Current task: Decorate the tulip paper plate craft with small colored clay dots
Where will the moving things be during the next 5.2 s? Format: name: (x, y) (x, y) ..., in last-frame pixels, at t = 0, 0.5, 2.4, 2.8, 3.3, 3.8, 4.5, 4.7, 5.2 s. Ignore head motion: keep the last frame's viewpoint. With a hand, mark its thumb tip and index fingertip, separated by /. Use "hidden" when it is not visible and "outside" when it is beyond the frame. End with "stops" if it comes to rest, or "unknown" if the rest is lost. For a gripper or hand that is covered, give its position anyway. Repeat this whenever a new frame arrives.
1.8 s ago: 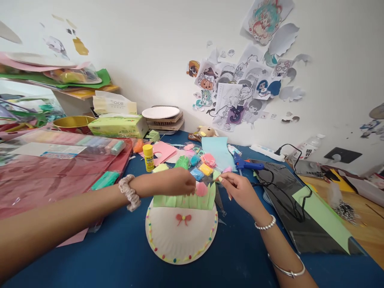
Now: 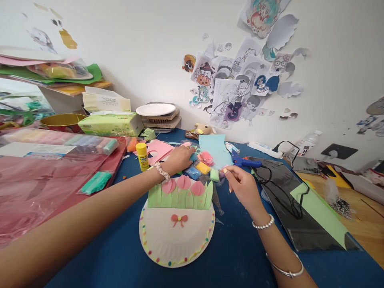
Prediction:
light blue clay packet: (194, 157) (194, 157) (194, 157) (194, 157) (194, 152) (197, 150) (195, 145) (195, 145) (189, 150)

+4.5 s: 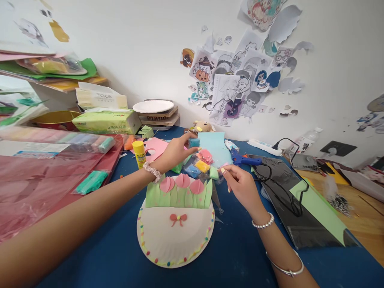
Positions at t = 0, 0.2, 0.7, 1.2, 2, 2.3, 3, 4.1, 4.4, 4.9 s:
pale yellow clay packet: hidden hidden hidden (152, 169) (158, 166) (159, 165) (190, 188) (188, 199) stops
light blue clay packet: (194, 143) (194, 143) (187, 147) (163, 138) (191, 155) stops
left hand: (199, 148)/(196, 140) (199, 147)/(197, 140) (195, 149)/(196, 144) (172, 142)/(167, 142) (157, 168)/(153, 166) (157, 166)/(152, 167) (181, 190)/(190, 183) (186, 201)/(187, 202) (185, 204)/(186, 201) (185, 203)/(186, 196)
right hand: (224, 170)/(218, 174) (223, 170)/(219, 174) (222, 173)/(218, 174) (231, 166)/(228, 166) (228, 168)/(224, 169) (228, 168)/(224, 169) (192, 202)/(190, 197) (211, 197)/(201, 195) (197, 203)/(197, 201) (201, 196)/(200, 198)

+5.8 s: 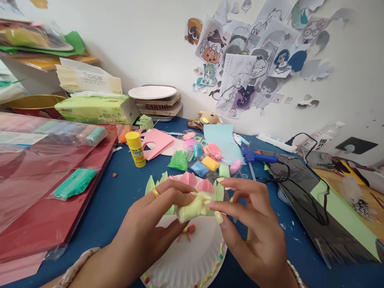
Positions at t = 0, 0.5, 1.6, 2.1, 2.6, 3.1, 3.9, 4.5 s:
pale yellow clay packet: (194, 208) (193, 208) (192, 203) (192, 200) (193, 202) (196, 206) (192, 200) (191, 202)
left hand: (188, 212)/(189, 211) (182, 208)/(194, 211) (187, 207)/(194, 202) (184, 203)/(192, 197) (182, 203)/(194, 198) (184, 205)/(199, 200) (178, 201)/(190, 198) (179, 202)/(189, 201)
right hand: (225, 217)/(209, 208) (216, 210)/(205, 208) (229, 212)/(209, 202) (226, 216)/(208, 199) (222, 213)/(207, 201) (219, 209)/(207, 205) (221, 212)/(206, 195) (223, 215)/(204, 198)

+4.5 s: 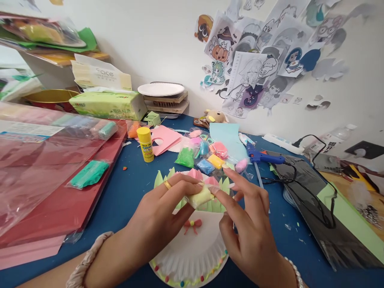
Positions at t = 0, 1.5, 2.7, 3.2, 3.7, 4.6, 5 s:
pale yellow clay packet: (200, 196) (205, 202) (208, 200) (206, 194) (199, 177) (172, 160) (172, 160)
small pinch of yellow clay: hidden hidden (228, 196) (245, 190) (227, 194) (213, 208) (214, 215)
left hand: (189, 196)/(199, 195) (193, 201)/(204, 205) (209, 208)/(207, 206) (207, 201)/(201, 201) (197, 181)/(200, 174) (205, 199)/(205, 201) (211, 212)/(203, 227)
right hand: (230, 211)/(213, 193) (219, 205)/(218, 205) (231, 196)/(231, 200) (250, 186)/(252, 208) (228, 197)/(227, 197) (215, 210)/(213, 209) (212, 219)/(213, 225)

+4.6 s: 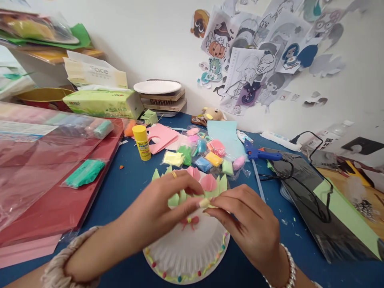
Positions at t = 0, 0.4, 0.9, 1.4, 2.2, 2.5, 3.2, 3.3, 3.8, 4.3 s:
small pinch of yellow clay: (209, 205) (211, 211) (227, 184) (205, 199) (212, 209) (212, 206) (231, 180) (230, 182) (225, 185) (219, 188)
left hand: (201, 196)/(201, 198) (208, 208)/(200, 224) (204, 196)/(207, 199) (214, 209)/(207, 221) (219, 215)/(204, 224) (214, 208)/(207, 211) (164, 151)/(167, 153) (165, 154)/(161, 157) (159, 156)/(156, 159) (164, 160)/(161, 164)
right hand: (211, 207)/(209, 206) (208, 216)/(209, 222) (236, 188)/(225, 181) (210, 213)/(202, 205) (208, 220)/(208, 218) (216, 211)/(210, 202) (237, 187)/(230, 176) (236, 188)/(229, 179) (234, 191)/(223, 185) (229, 193)/(215, 186)

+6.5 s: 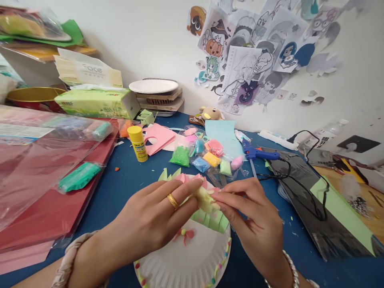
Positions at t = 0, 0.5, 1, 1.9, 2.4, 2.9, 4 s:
pale yellow clay packet: (203, 197) (198, 190) (196, 187) (229, 164) (236, 157) (245, 156) hidden
left hand: (190, 209)/(195, 204) (183, 195)/(189, 197) (187, 194)/(189, 194) (183, 178)/(184, 183) (182, 174)/(179, 187) (186, 177)/(179, 186) (190, 184)/(185, 193)
right hand: (220, 201)/(210, 196) (220, 206)/(205, 183) (213, 211)/(202, 183) (239, 170)/(237, 163) (241, 163)/(239, 158) (250, 163)/(250, 158) (247, 167)/(246, 160)

